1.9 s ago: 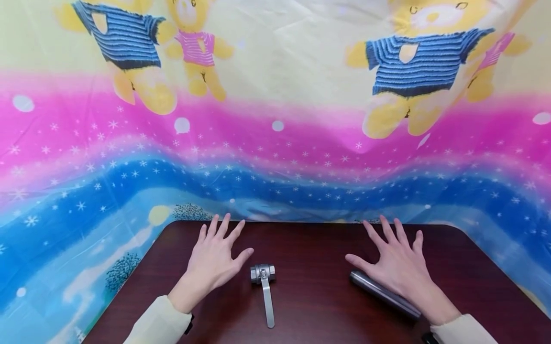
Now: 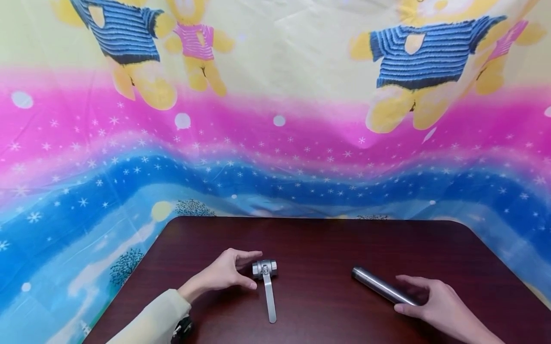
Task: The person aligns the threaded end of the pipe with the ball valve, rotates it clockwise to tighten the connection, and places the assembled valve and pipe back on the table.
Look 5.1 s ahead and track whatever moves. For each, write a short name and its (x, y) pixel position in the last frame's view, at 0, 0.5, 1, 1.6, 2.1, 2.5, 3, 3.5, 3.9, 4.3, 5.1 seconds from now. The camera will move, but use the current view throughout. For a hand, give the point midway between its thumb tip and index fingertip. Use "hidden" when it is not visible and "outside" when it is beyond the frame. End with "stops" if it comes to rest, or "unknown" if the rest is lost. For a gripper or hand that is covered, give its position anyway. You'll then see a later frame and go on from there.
steel ball valve with lever handle: (266, 270) (266, 270) (266, 271) (266, 270) (266, 270) (265, 270) (263, 265) (263, 252) (269, 249) (274, 250) (277, 251)
threaded steel pipe: (387, 290) (388, 290) (392, 290) (392, 289) (392, 287) (393, 286) (392, 278) (380, 266) (358, 257) (342, 253) (332, 252)
left hand: (262, 269) (265, 272) (266, 273) (267, 271) (269, 273) (267, 271) (265, 267) (264, 251) (270, 248) (275, 249) (279, 251)
right hand: (400, 292) (401, 300) (408, 296) (406, 297) (404, 296) (404, 293) (409, 281) (398, 268) (378, 259) (363, 255) (352, 254)

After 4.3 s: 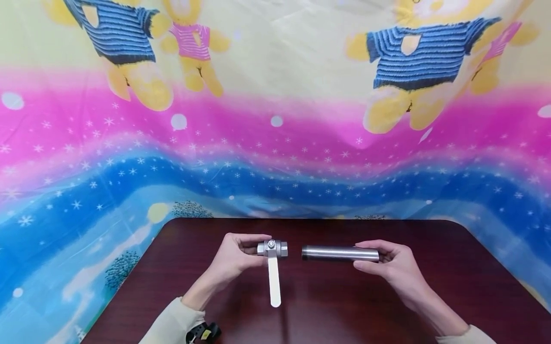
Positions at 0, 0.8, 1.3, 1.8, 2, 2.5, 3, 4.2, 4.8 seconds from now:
threaded steel pipe: (340, 253) (330, 253) (330, 254) (330, 255) (329, 255) (330, 255) (328, 253) stops
right hand: (360, 255) (350, 254) (349, 255) (349, 256) (348, 257) (347, 257) (346, 256) (346, 253) (350, 251)

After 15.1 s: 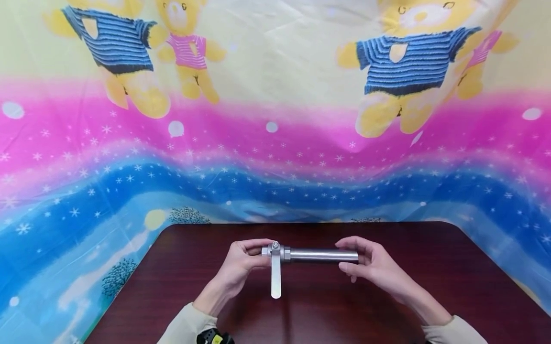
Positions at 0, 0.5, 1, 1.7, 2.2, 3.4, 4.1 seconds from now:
steel ball valve with lever handle: (275, 253) (276, 254) (276, 252) (276, 253) (276, 251) (273, 260) (273, 269)
threaded steel pipe: (324, 255) (323, 255) (323, 253) (322, 251) (323, 252) (314, 264) (312, 271)
left hand: (277, 253) (277, 254) (277, 252) (276, 252) (276, 251) (276, 263) (275, 271)
right hand: (341, 256) (341, 257) (342, 255) (341, 253) (340, 254) (336, 270) (336, 275)

